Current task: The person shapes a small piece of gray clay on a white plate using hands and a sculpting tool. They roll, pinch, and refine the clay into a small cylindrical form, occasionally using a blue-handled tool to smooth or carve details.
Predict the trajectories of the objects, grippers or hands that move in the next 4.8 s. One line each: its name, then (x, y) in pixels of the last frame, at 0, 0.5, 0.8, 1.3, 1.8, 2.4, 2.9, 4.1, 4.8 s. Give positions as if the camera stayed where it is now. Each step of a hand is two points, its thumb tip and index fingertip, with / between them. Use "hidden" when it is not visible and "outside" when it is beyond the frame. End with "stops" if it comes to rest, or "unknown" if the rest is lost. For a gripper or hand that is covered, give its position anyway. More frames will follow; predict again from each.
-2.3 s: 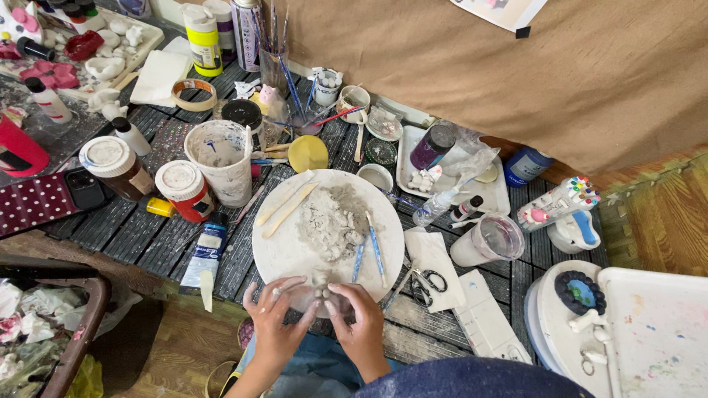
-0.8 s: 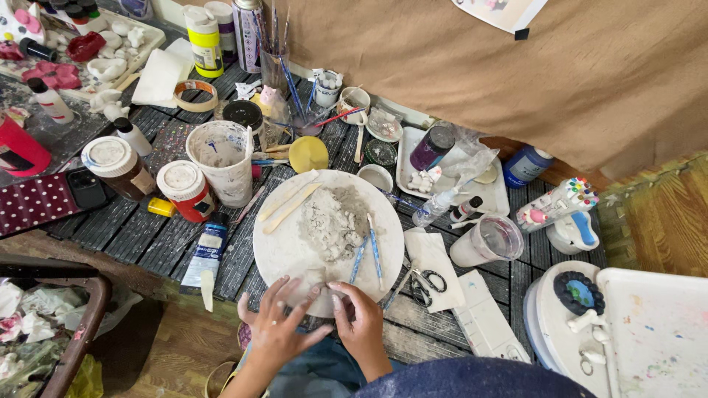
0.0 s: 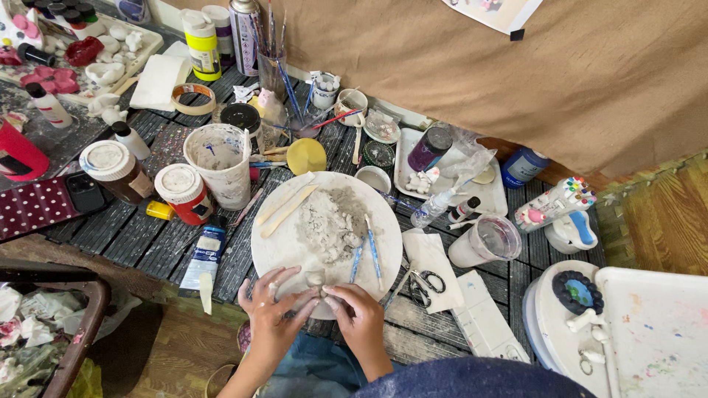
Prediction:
small gray clay figure: (316, 283) (323, 287) (329, 292) (340, 287) (340, 284) (340, 288) (340, 283) (337, 287) (336, 289)
left hand: (316, 306)/(313, 292) (328, 310)/(312, 259) (331, 309)/(322, 267) (339, 304)/(335, 268) (338, 310)/(336, 257) (340, 307)/(336, 259) (340, 305)/(335, 248) (339, 306)/(344, 263) (339, 305)/(343, 266)
right hand: (328, 297)/(329, 287) (344, 299)/(341, 291) (350, 302)/(351, 291) (348, 304)/(350, 296) (340, 306)/(345, 293) (352, 300)/(356, 278) (348, 301)/(355, 277) (353, 300)/(349, 279) (354, 299)/(349, 281)

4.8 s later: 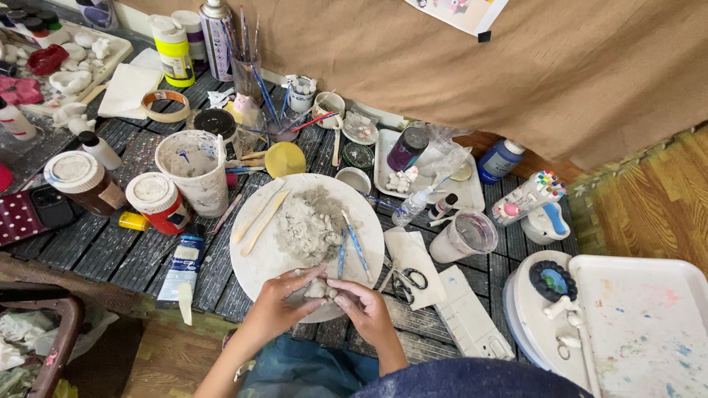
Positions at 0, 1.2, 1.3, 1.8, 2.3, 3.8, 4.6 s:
right hand: (337, 299)/(332, 282) (335, 294)/(332, 286) (335, 294)/(333, 286) (333, 295)/(336, 283) (346, 288)/(340, 277) (335, 296)/(337, 274) (338, 292)/(338, 279)

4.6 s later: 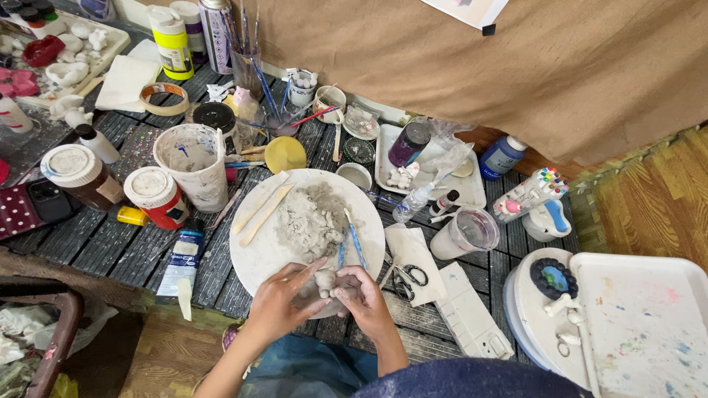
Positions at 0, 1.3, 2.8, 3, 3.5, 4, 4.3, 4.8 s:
small gray clay figure: (325, 282) (323, 282) (316, 280) (320, 269) (314, 252) (311, 245) (315, 244) (318, 241)
left hand: (328, 303)/(324, 254) (325, 302)/(324, 256) (321, 299)/(316, 260) (322, 290)/(320, 251) (320, 273)/(310, 231) (314, 264)/(306, 232) (314, 268)/(310, 230) (314, 266)/(315, 229)
right hand: (338, 289)/(337, 276) (337, 296)/(340, 274) (330, 293)/(328, 279) (331, 288)/(333, 269) (336, 265)/(342, 255) (330, 260)/(333, 249) (316, 264)/(318, 251) (317, 263)/(317, 254)

